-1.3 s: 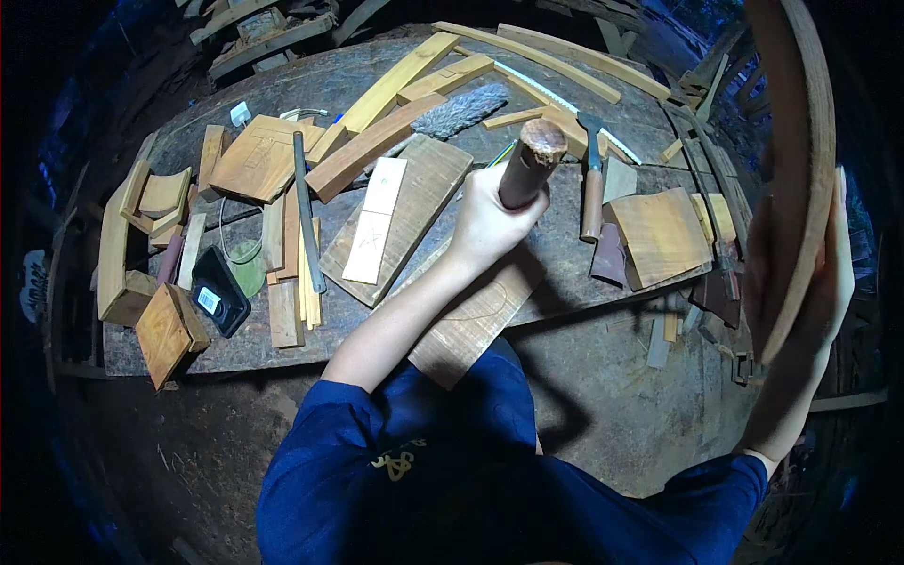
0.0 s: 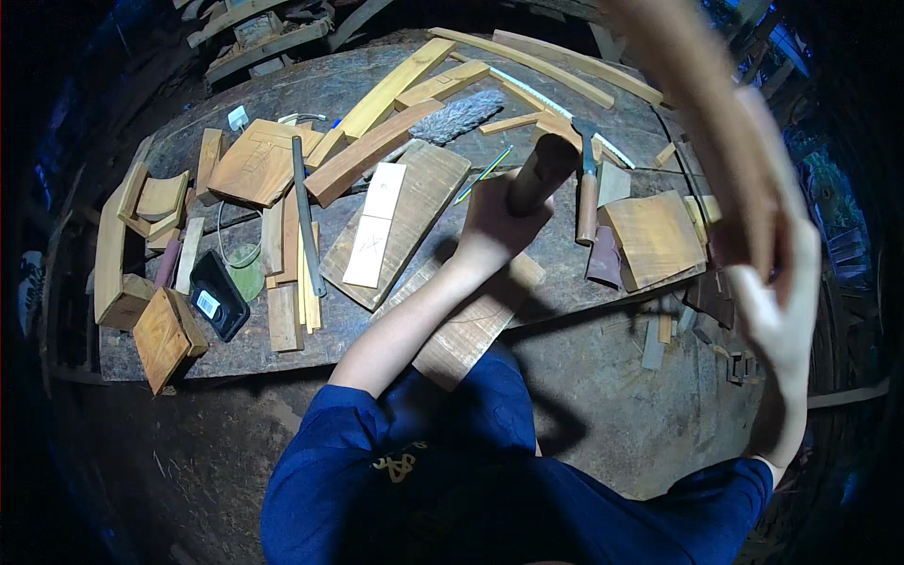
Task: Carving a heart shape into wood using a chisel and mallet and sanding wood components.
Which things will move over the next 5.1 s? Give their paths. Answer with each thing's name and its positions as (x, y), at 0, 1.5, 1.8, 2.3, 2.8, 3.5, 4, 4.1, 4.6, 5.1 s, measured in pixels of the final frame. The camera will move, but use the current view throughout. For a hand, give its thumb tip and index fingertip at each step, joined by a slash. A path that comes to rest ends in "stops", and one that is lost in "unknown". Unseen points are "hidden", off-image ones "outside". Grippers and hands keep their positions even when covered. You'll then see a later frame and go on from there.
chisel with dark wooden handle: (531, 189) (534, 186) (533, 189) (524, 198) (486, 204) (465, 218) (469, 220) (472, 222) (459, 206) (458, 213)
reddish wooden bar mallet: (706, 99) (592, 139) (632, 112) (566, 160) (626, 179) (540, 183) (530, 185) (530, 186) (534, 185) (535, 192)
left hand: (545, 205)/(530, 202) (548, 206)/(532, 200) (549, 206)/(533, 204) (540, 210)/(527, 206) (521, 197)/(506, 221) (507, 210)/(491, 219) (508, 212)/(494, 219) (510, 214)/(496, 222) (498, 199)/(484, 207) (497, 203)/(487, 215)
right hand: (742, 255)/(760, 146) (696, 290)/(654, 142) (700, 278)/(679, 150) (668, 298)/(641, 173) (603, 242)/(609, 201) (535, 214)/(528, 232) (531, 217)/(522, 229) (532, 216)/(523, 232) (533, 212)/(527, 233) (537, 212)/(530, 237)

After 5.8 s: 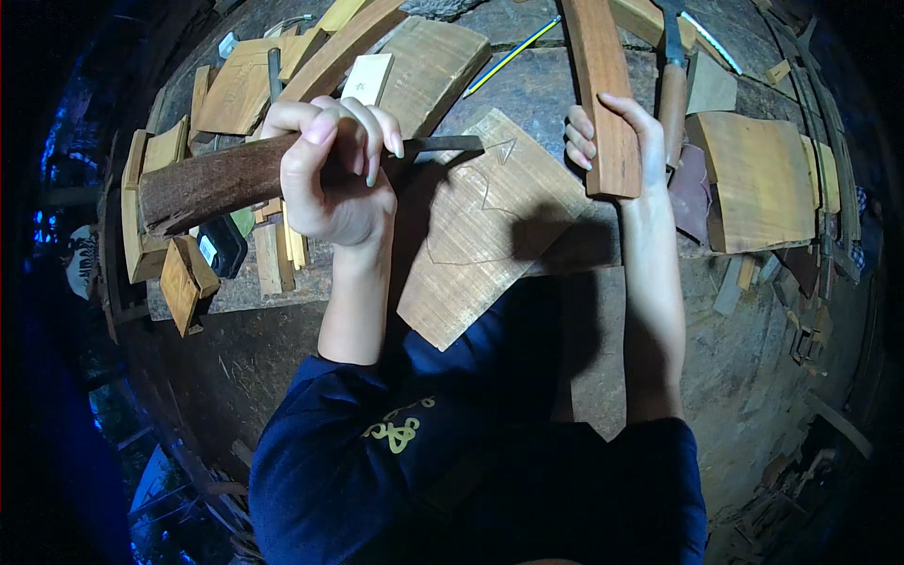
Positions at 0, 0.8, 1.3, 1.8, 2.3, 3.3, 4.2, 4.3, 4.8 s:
chisel with dark wooden handle: (268, 169) (303, 156) (322, 160) (331, 186) (338, 165) (511, 53) (530, 53) stops
reddish wooden bar mallet: (602, 78) (608, 88) (607, 88) (608, 89) (607, 95) hidden hidden hidden hidden
left hand: (316, 126)/(327, 137) (359, 113)/(372, 145) (381, 115)/(401, 138) (392, 135)/(402, 154) (423, 114)/(434, 135) (566, 69)/(542, 85) (562, 78)/(538, 76) (559, 79)/(535, 77) (567, 78)/(541, 84)

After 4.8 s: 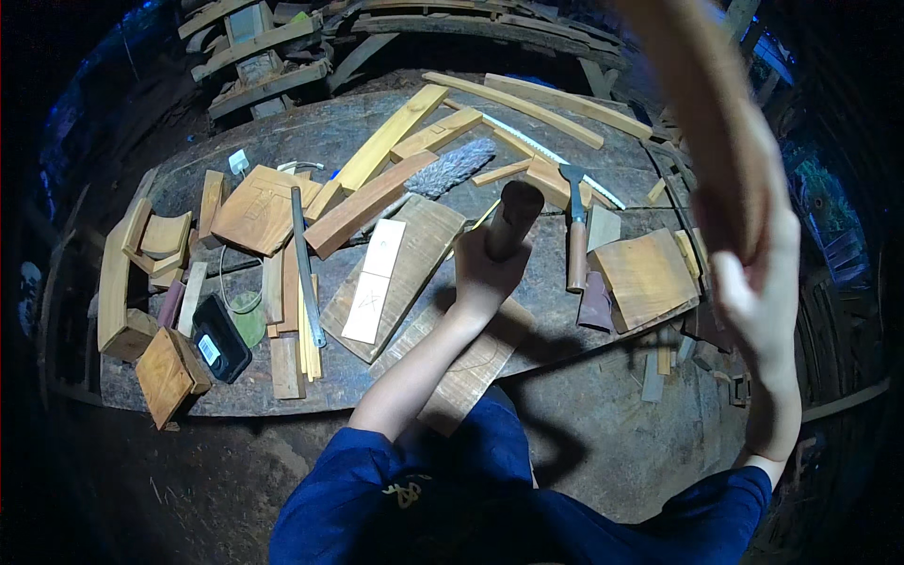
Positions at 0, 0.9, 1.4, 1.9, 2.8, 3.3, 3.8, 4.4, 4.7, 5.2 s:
chisel with dark wooden handle: (507, 230) (519, 234) (527, 238) (530, 239) (529, 240) (532, 239) (433, 254) (393, 272) (416, 263) (426, 259)
reddish wooden bar mallet: (706, 106) (740, 134) (572, 166) (577, 178) (560, 173) (555, 181) (576, 214) (542, 237) (545, 242) (544, 245)
left hand: (524, 246)/(508, 250) (527, 249)/(514, 247) (539, 249)/(528, 243) (542, 252)/(534, 247) (541, 250)/(536, 243) (540, 251)/(524, 253) (483, 247)/(475, 261) (408, 251)/(415, 273) (436, 247)/(434, 260) (442, 244)/(447, 262)
right hand: (708, 233)/(717, 110) (685, 210)/(686, 137) (655, 259)/(644, 241) (636, 273)/(642, 259) (624, 279)/(637, 261) (623, 294)/(635, 281) (572, 228)/(552, 247) (543, 222)/(523, 239) (549, 218)/(529, 236) (550, 217)/(530, 235)

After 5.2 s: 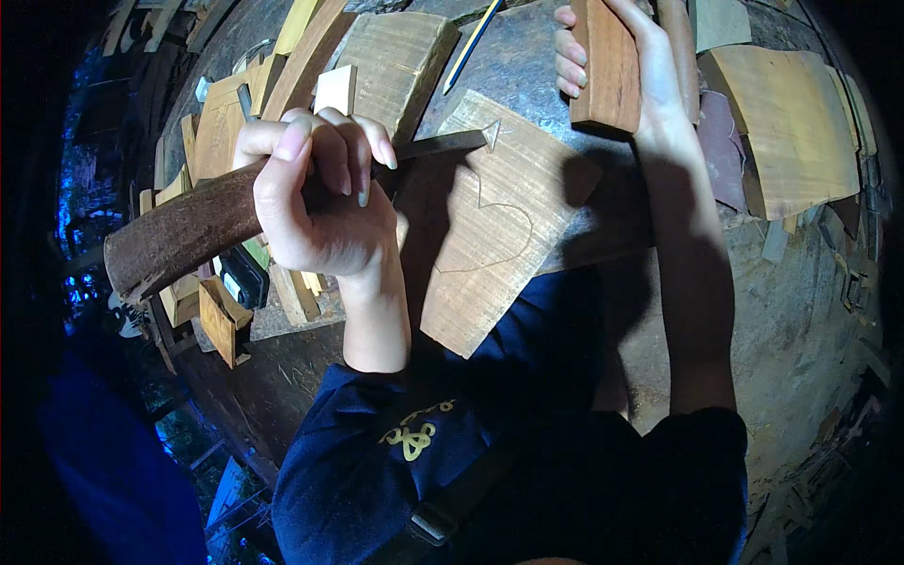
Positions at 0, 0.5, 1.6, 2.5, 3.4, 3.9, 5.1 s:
chisel with dark wooden handle: (243, 206) (251, 175) (283, 267) (406, 106) (458, 26) (475, 10) (496, 9)
reddish wooden bar mallet: (607, 37) hidden (608, 46) outside hidden hidden hidden
left hand: (273, 147)/(311, 163) (290, 111)/(326, 138) (328, 199)/(342, 210) (479, 73)/(454, 76) (500, 51)/(475, 48) (511, 42)/(483, 61) (534, 39)/(507, 49)

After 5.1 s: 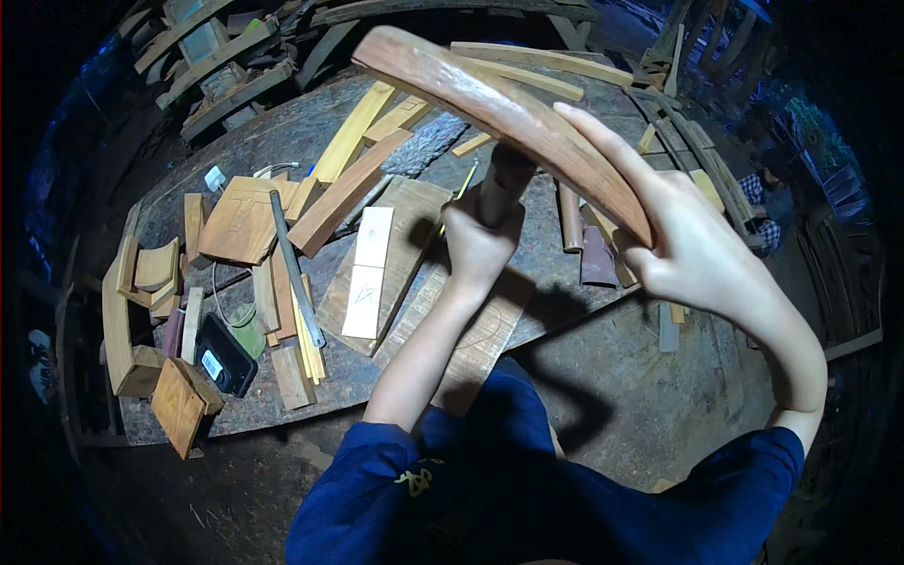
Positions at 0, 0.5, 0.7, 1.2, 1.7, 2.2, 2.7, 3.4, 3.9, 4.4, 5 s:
reddish wooden bar mallet: (520, 120) (516, 111) (668, 34) (703, 17) (514, 107) (520, 111) (533, 90) (569, 35) (501, 114) (501, 142) (595, 45)
right hand: (667, 235)/(592, 104) (658, 235)/(575, 120) (689, 163)/(676, 18) (699, 181)/(672, 36) (668, 209)/(609, 77) (661, 223)/(585, 100) (675, 233)/(610, 92) (688, 217)/(646, 73) (657, 227)/(588, 105) (642, 252)/(574, 133) (679, 201)/(628, 48)

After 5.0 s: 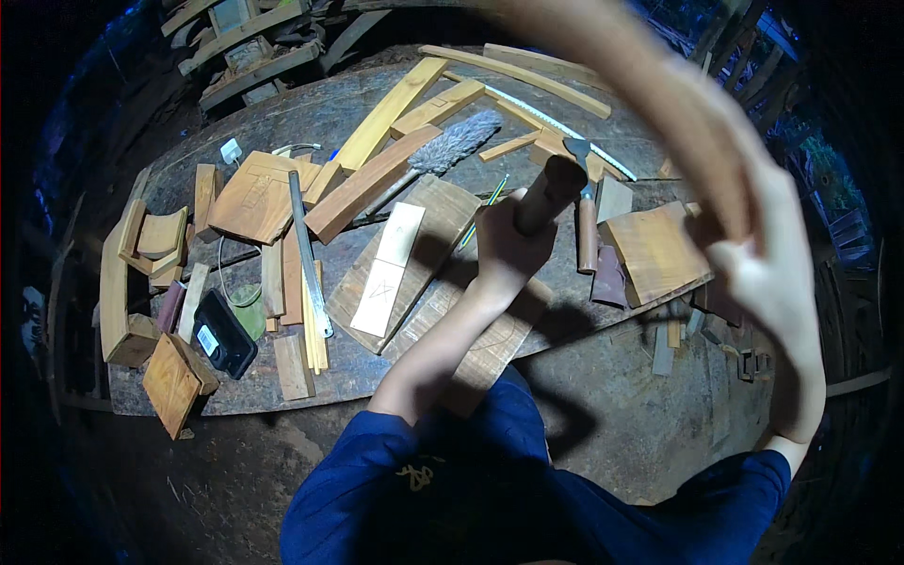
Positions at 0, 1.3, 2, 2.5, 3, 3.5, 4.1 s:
chisel with dark wooden handle: (540, 205) (503, 208) (451, 249) (423, 267) (438, 263) (382, 294) (393, 413)
reddish wooden bar mallet: (657, 85) (554, 155) (542, 192) (545, 203) (544, 206) (543, 206) (553, 171)
left hand: (540, 219)/(526, 217) (530, 211)/(521, 223) (482, 226)/(476, 243) (440, 248)/(437, 264) (458, 244)/(454, 257) (395, 269)/(394, 294) (439, 394)/(422, 389)
right hand: (708, 240)/(686, 94) (539, 195)/(541, 165) (533, 185)/(527, 194) (539, 183)/(532, 195) stops

